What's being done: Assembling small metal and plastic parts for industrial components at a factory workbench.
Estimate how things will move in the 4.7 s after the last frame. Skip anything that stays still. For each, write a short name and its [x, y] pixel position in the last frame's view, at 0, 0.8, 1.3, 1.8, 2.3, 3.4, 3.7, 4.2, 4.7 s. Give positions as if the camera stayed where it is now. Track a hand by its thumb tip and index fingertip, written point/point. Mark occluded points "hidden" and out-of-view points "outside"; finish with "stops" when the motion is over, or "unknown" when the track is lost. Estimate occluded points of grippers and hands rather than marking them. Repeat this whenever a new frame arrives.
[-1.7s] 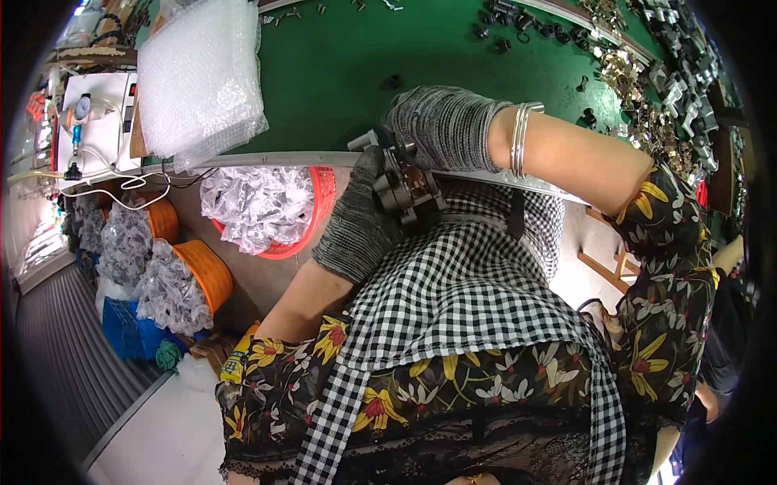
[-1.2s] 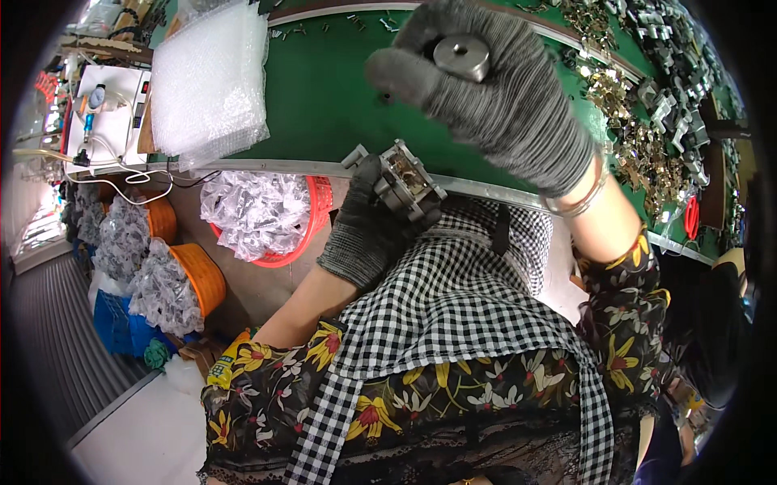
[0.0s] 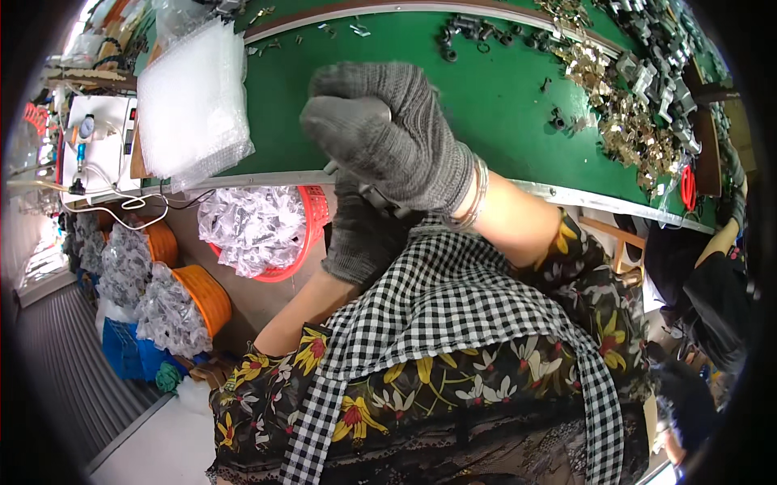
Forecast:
silver brake caliper body: [379, 198] [378, 194] [375, 192] [372, 189] [387, 180] [415, 20] outside hidden hidden
steel punch rod: [380, 112] [406, 108] [405, 127] [466, 174] hidden [600, 144] [609, 154] [612, 170] [619, 163]
silver brake caliper body: hidden hidden hidden hidden hidden [637, 76] [637, 76] [637, 76] [655, 89]
left hand: [368, 169]/[393, 159] [360, 164]/[386, 161] [368, 171]/[388, 161] [348, 165]/[389, 164] [352, 161]/[395, 157] outside unknown
right hand: [313, 145]/[298, 110] [341, 117]/[318, 93] [343, 134]/[316, 89] [375, 173]/[347, 136] [409, 114]/[374, 81] [579, 108]/[568, 118] [591, 121]/[575, 138] [594, 139]/[582, 145] [607, 125]/[598, 130]

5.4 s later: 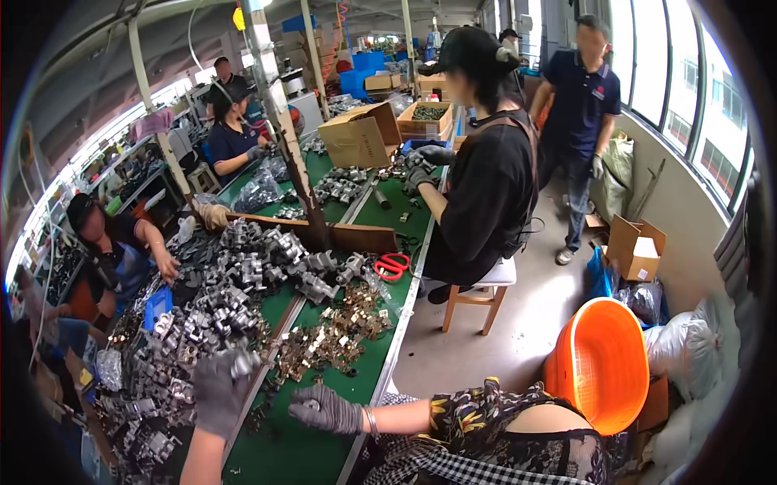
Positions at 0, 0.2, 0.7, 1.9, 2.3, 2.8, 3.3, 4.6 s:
steel punch rod: [310, 406] [306, 413] [293, 409] [367, 436] hidden hidden hidden [320, 447]
silver brake caliper body: [243, 361] [256, 447] [266, 470] [268, 463] [270, 478] outside outside outside
brass spring clip: hidden hidden hidden hidden hidden hidden [319, 384] outside
left hand: [246, 374]/[237, 357] [259, 454]/[258, 441] [266, 474]/[236, 466] [262, 448]/[268, 450] [240, 477]/[255, 461] outside/[293, 478] outside/[297, 477] outside
right hand: [289, 411]/[289, 410] [286, 421]/[287, 415] [274, 415]/[281, 414] [346, 471]/[329, 467] [314, 440]/[301, 428] [331, 363]/[330, 358] [321, 375]/[318, 369] outside

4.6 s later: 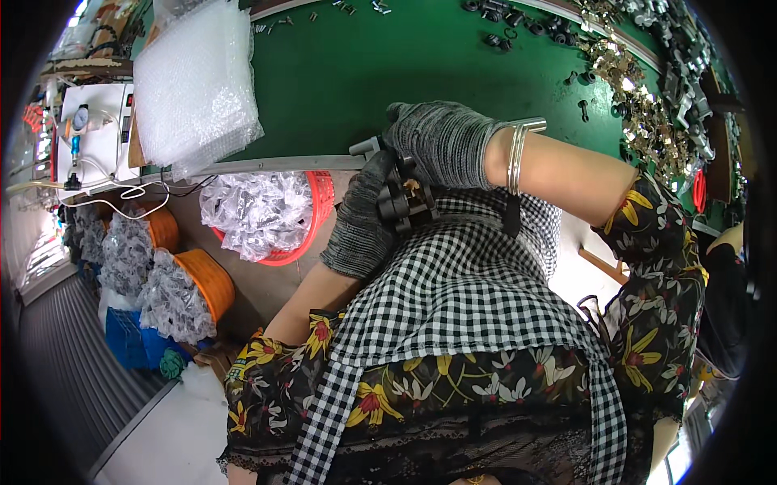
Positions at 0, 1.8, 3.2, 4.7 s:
steel punch rod: [516, 126] hidden [637, 160] [649, 193]
silver brake caliper body: [404, 194] [411, 171] outside hidden
left hand: [384, 154]/[403, 155] [388, 163]/[419, 148] unknown
right hand: [420, 158]/[403, 147] [469, 118]/[458, 127] [624, 128]/[610, 137] [636, 165]/[632, 164]

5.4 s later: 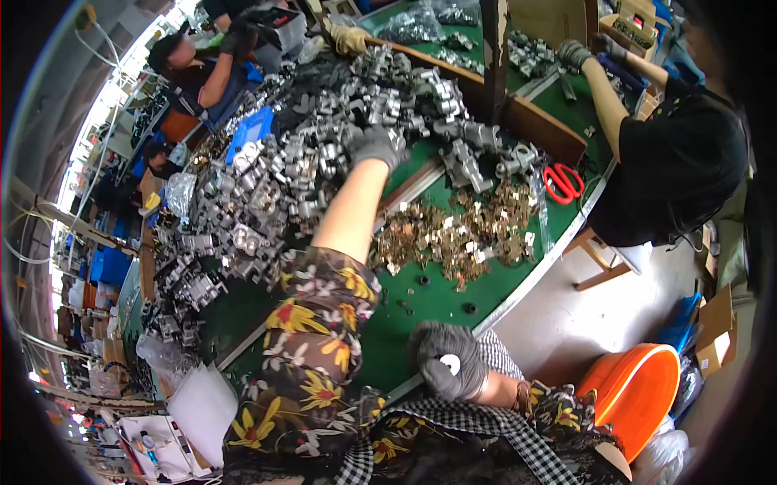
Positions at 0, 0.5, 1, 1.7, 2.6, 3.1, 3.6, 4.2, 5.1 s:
steel punch rod: [449, 364] [450, 370] [415, 333] [397, 370] [444, 267] [461, 223] [480, 201] [491, 212] [458, 240]
silver brake caliper body: hidden [392, 124] [274, 331] [314, 425] [322, 421] [330, 409] [323, 387] [327, 364] hidden
left hand: [403, 156]/[374, 123] [402, 159]/[386, 112] [232, 305]/[291, 299] [277, 419]/[314, 391] [304, 423]/[323, 402] [313, 406]/[328, 389] [313, 378]/[323, 365] [320, 354]/[326, 343] [337, 320]/[301, 295]
right hand: [421, 364]/[425, 364] [420, 371]/[421, 370] [387, 300]/[364, 274] [338, 365]/[357, 351] [396, 226]/[394, 215] [388, 214]/[392, 207] [409, 182]/[414, 177] [407, 182]/[419, 177] [381, 193]/[392, 195]

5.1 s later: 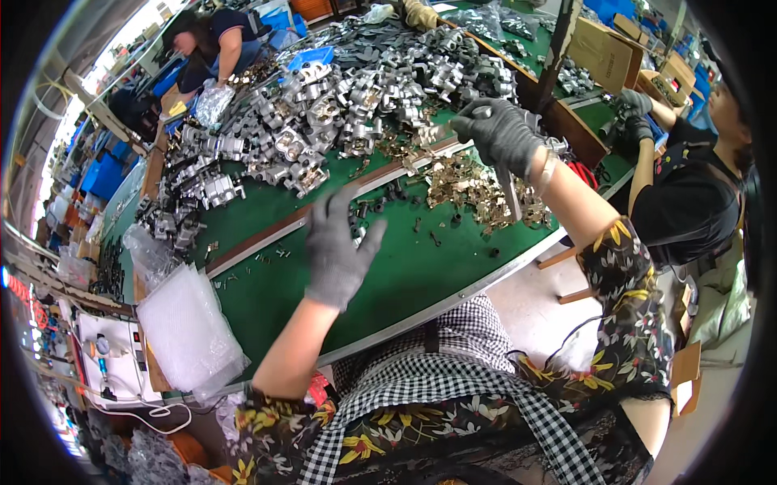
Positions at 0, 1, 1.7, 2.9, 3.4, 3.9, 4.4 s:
steel punch rod: [503, 176] [499, 227] [514, 262] [530, 308] [498, 298] [475, 275] [448, 257]
brass spring clip: hidden hidden hidden hidden [428, 227] [406, 236] [404, 271]
left hand: [379, 222]/[352, 187] [418, 126]/[419, 136] [471, 98]/[461, 95] [329, 297]/[323, 286] [421, 232]/[414, 224] [388, 248]/[405, 250] [389, 286]/[405, 293]
right hand: [452, 120]/[457, 127] [473, 142]/[471, 163] [515, 189]/[508, 199] [513, 269]/[516, 274] [469, 265]/[474, 271] [444, 229]/[436, 220] [412, 258]/[413, 245]

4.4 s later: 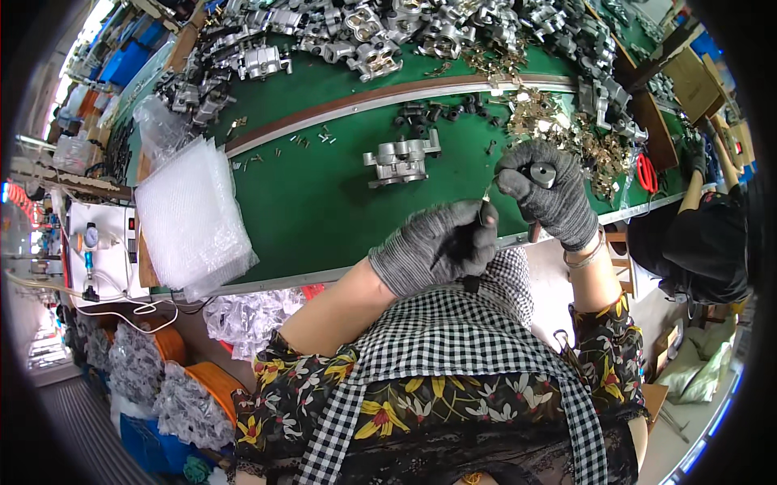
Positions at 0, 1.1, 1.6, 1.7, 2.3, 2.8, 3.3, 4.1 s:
steel punch rod: [539, 194] [475, 221] [400, 230] [392, 238] [378, 259] [375, 238] [370, 240] [363, 262]
silver brake caliper body: [401, 160] [401, 237] [388, 279] [382, 284] [367, 290] [367, 281] [368, 282] [365, 290]
brass spring clip: [489, 192] [409, 227] [398, 272] [393, 279] [381, 274] [371, 270] [373, 277] [377, 287]
left hand: [471, 203]/[484, 218] [401, 197]/[409, 212] [363, 237]/[392, 245] [360, 245]/[389, 248] [339, 265]/[372, 261] [335, 268]/[357, 257] [334, 265]/[359, 251] [330, 273]/[354, 263]
right hand: [502, 181]/[503, 167] [412, 211]/[416, 207] [398, 249]/[390, 240] [394, 250]/[391, 245] [371, 267]/[359, 260] [363, 248]/[358, 240] [368, 250]/[358, 242] [362, 258]/[354, 259]

